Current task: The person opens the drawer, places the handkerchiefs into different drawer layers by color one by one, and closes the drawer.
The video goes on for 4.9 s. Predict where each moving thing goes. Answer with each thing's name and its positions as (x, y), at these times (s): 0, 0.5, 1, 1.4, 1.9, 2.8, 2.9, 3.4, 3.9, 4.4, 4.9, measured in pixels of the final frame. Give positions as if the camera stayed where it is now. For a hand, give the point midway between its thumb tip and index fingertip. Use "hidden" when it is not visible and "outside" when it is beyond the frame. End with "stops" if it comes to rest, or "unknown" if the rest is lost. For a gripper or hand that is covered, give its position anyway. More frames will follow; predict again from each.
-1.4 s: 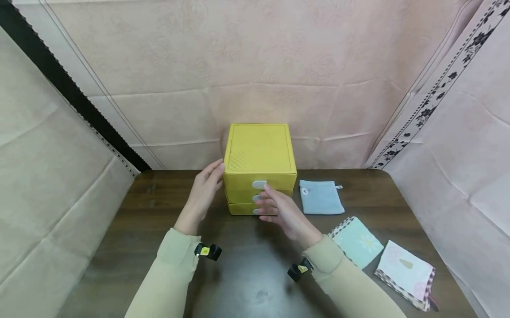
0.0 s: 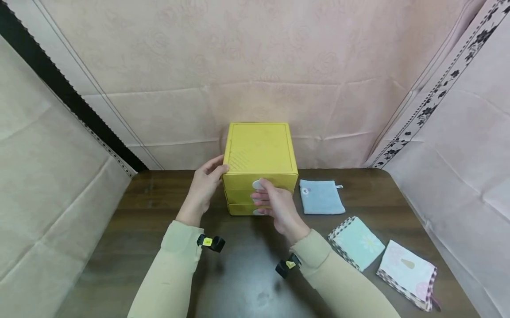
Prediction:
yellow drawer with white handle: (260, 182) (260, 188) (261, 199) (261, 206) stops
right hand: (255, 184) (256, 192) (256, 208) (255, 219) (255, 223) (255, 225) (255, 225) (269, 231) (320, 224) (349, 221) (354, 227)

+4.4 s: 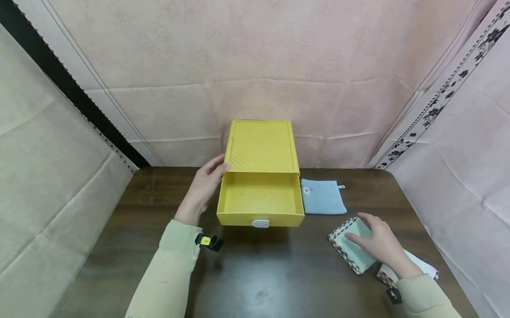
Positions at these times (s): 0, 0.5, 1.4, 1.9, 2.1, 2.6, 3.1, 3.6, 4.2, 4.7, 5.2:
mint green handkerchief with checkered trim: (355, 245) (355, 245) (353, 245) (354, 245) (355, 245) (364, 238) (367, 202) (344, 176) (271, 173) (255, 189) (256, 194)
right hand: (351, 223) (356, 229) (356, 231) (356, 231) (359, 230) (369, 230) (377, 195) (353, 167) (277, 162) (260, 178) (265, 187)

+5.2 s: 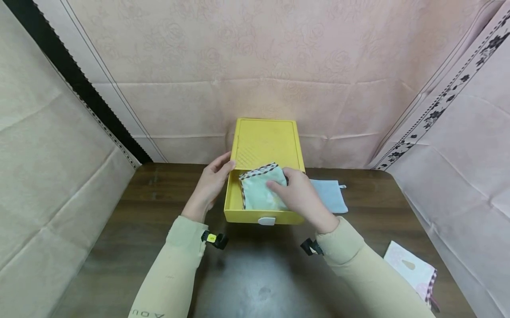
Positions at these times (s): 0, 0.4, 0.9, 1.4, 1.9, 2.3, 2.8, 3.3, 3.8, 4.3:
yellow drawer with white handle: (265, 215) (265, 215) (265, 215) (265, 215) (265, 215) (265, 215) (265, 215) (265, 215) (273, 213) (270, 202)
right hand: (271, 184) (273, 179) (273, 188) (281, 181) (301, 182) (316, 199) (298, 240) (268, 236) (265, 227) (263, 212)

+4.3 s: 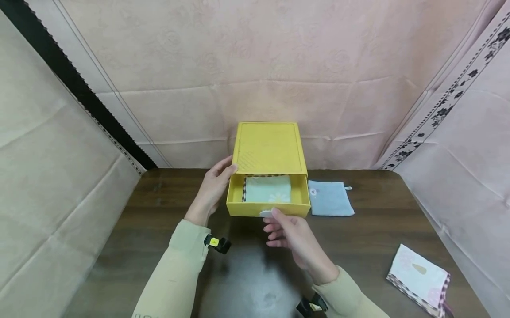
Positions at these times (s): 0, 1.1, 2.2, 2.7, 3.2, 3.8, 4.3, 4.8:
yellow drawer with white handle: (268, 208) (269, 182) stops
right hand: (265, 217) (266, 186) (265, 186) (266, 186) (266, 199) (264, 199) stops

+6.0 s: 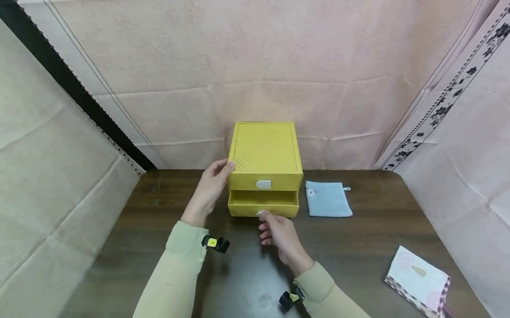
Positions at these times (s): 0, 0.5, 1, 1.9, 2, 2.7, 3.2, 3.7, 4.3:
yellow drawer with white handle: (263, 207) (264, 216) (262, 222) (260, 225) stops
right hand: (259, 216) (259, 228) (259, 238) (259, 243) (258, 244) (296, 247) (380, 244) (403, 252) (401, 258)

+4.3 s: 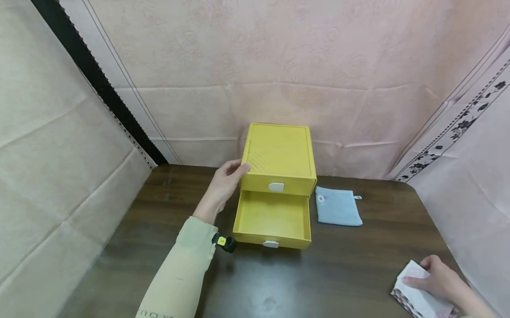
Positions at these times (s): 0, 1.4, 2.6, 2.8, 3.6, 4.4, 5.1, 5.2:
white and pink handkerchief with checkered trim: (423, 293) (409, 279) (353, 218) (329, 211) (270, 208) (269, 215) stops
right hand: (412, 272) (402, 259) (359, 203) (337, 196) (274, 192) (280, 205) (284, 206) (285, 205)

